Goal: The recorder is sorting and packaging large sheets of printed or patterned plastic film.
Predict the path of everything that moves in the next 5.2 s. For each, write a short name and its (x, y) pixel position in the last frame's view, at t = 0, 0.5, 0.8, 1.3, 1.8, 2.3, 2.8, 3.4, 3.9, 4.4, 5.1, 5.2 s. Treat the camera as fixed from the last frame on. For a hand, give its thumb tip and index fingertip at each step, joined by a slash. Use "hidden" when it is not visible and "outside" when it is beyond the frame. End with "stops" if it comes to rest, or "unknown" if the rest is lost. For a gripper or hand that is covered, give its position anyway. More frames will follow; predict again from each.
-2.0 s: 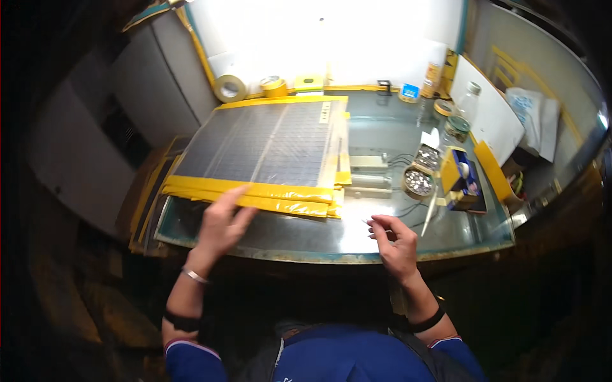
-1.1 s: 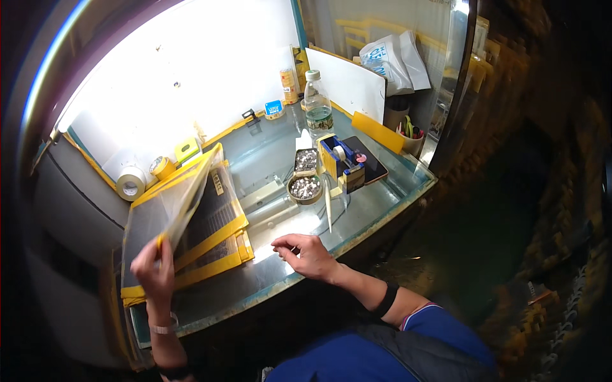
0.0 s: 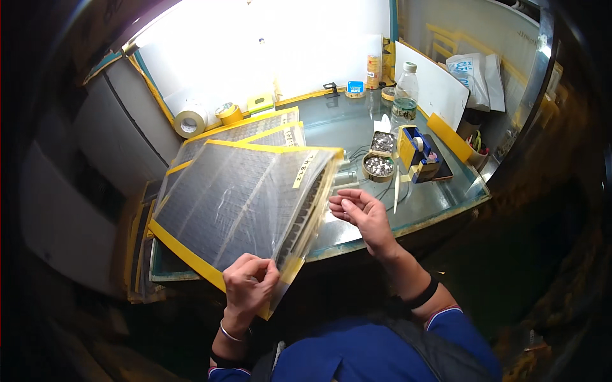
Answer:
clear plastic sleeve with yellow taped edges: (239, 208) (236, 213) (238, 212) (240, 213) (234, 217) (227, 235) (267, 174) (234, 193) (214, 195) (205, 195) (218, 173) (218, 173)
stack of dark patterned film sheets: (241, 210) (240, 215) (241, 214) (243, 215) (239, 219) (241, 225) (276, 171) (322, 168) (413, 144) (364, 143) (269, 251) (264, 252)
left hand: (271, 263)/(271, 263) (266, 267)/(267, 266) (266, 266)/(267, 265) (267, 267)/(268, 266) (262, 261)/(263, 265) (192, 277)/(183, 270) (150, 259)/(152, 252) (157, 229)/(160, 226) (170, 228)/(166, 223) (210, 205)/(223, 205) (184, 280)/(189, 273) (172, 272)/(181, 266)
right hand: (344, 202)/(338, 195) (347, 193)/(340, 188) (344, 203)/(338, 200) (335, 203)/(324, 202) (297, 235)/(288, 234) (311, 235)/(306, 217) (369, 206)/(365, 175) (432, 210)/(428, 193) (518, 209)/(515, 196) (481, 216)/(473, 208) (377, 208)/(370, 192) (384, 206)/(376, 191)

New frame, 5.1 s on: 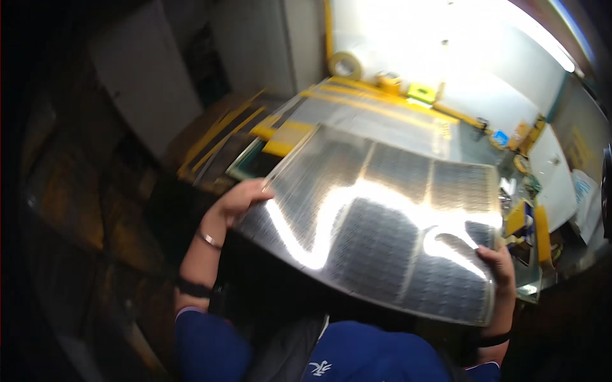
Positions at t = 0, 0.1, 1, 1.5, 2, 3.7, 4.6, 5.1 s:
stack of dark patterned film sheets: (382, 224) (380, 223) (375, 207) (384, 205) (377, 200) (415, 208) (417, 200) (411, 201)
left hand: (274, 195)/(281, 191) (271, 180)/(284, 181) (274, 201)/(268, 184) (265, 185)/(264, 175) (251, 157)/(267, 149) (420, 271)/(426, 243) (413, 212)/(417, 218) (410, 202)/(416, 211)
right hand: (480, 249)/(479, 232) (486, 252)/(484, 235) (454, 239)/(452, 230) (451, 234)/(448, 220) (450, 237)/(451, 224) (452, 241)/(438, 243) (456, 238)/(445, 240) (458, 238)/(448, 241)

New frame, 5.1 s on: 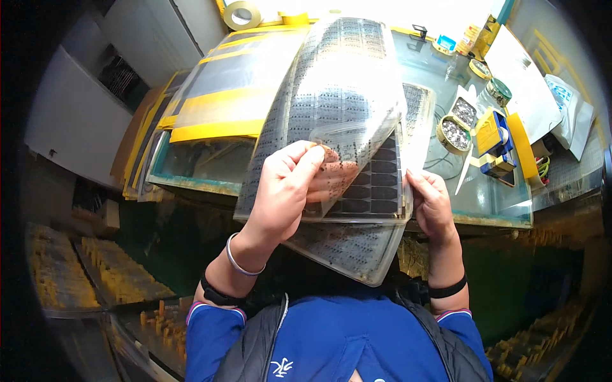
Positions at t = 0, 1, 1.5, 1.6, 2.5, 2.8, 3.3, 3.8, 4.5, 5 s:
stack of dark patterned film sheets: (330, 143) (342, 139) (343, 137) (344, 136) (344, 140) (342, 140) (340, 142) (302, 135) (279, 144) (279, 151)
left hand: (320, 149)/(335, 157) (384, 224)/(383, 181) (381, 220)/(376, 170) (375, 208)/(377, 170) (385, 219)/(391, 178) (368, 190)/(391, 166) (372, 212)/(403, 184) (155, 109)/(151, 91) (290, 238)/(294, 213) (292, 229)/(298, 216)
right hand: (413, 172)/(400, 179) (405, 172)/(390, 175) (410, 168)/(390, 173) (411, 167)/(391, 168) (408, 167)/(394, 176) (409, 167)/(396, 185) (410, 171)/(392, 171) (391, 179)/(386, 169) (405, 178)/(407, 153) (431, 123)/(418, 123)

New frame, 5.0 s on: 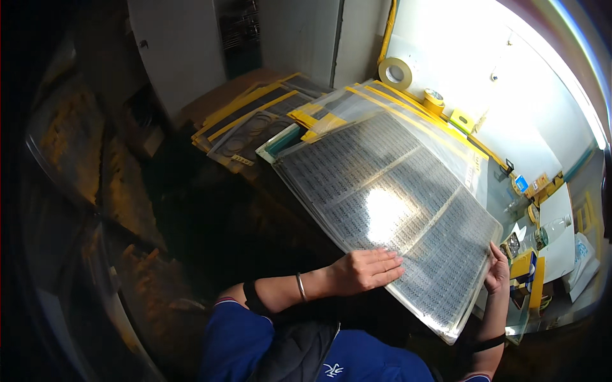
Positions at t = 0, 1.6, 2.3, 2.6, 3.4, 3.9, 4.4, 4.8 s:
clear plastic sleeve with yellow taped edges: (411, 129) (411, 129) (411, 129) (411, 129) (417, 164) (403, 191) (399, 179) (412, 175)
stack of dark patterned film sheets: (392, 210) (447, 233) (432, 215) (424, 203) (566, 234) (524, 236) (514, 256) (515, 265)
left hand: (388, 275)/(400, 267) (438, 217)/(444, 214) (442, 210)/(448, 205) (462, 207)/(473, 207) (458, 237)/(455, 232) (350, 274)/(379, 245) (395, 251)/(390, 248) (434, 211)/(417, 209)
right hand: (492, 243)/(483, 239) (469, 302)/(484, 289) (462, 235)/(468, 227) (473, 229)/(475, 222) (553, 347)/(552, 348) (536, 342)/(530, 350) (525, 363)/(521, 372) (522, 373)/(518, 378)

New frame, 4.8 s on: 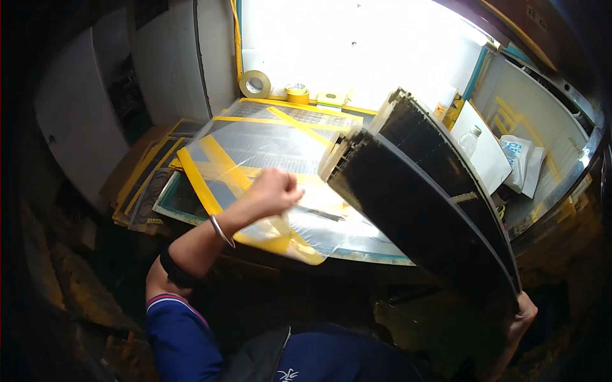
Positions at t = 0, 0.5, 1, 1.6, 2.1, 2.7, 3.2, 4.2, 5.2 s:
clear plastic sleeve with yellow taped edges: (268, 172) (288, 166) (293, 164) (287, 185) (284, 194) (272, 194) (211, 190) (133, 156) (168, 161)
stack of dark patterned film sheets: (430, 201) (390, 232) (343, 198) (340, 226) (292, 197) (279, 193) (212, 188) (132, 156) (168, 161)
left hand: (305, 193)/(288, 199) (309, 137)/(303, 134) (384, 194)/(379, 190) (331, 215)/(328, 213) (311, 251)/(313, 248) (277, 269)/(301, 275) (163, 243)/(163, 234) (106, 182)/(103, 182) (286, 166)/(292, 155)
right hand: (508, 293)/(507, 299) (485, 289)/(489, 288) (398, 236)/(404, 230) (425, 287)/(416, 296) (319, 250)/(309, 267) (358, 217)/(353, 220) (366, 223)/(363, 225) (387, 227)/(389, 222) (378, 226)/(377, 225)

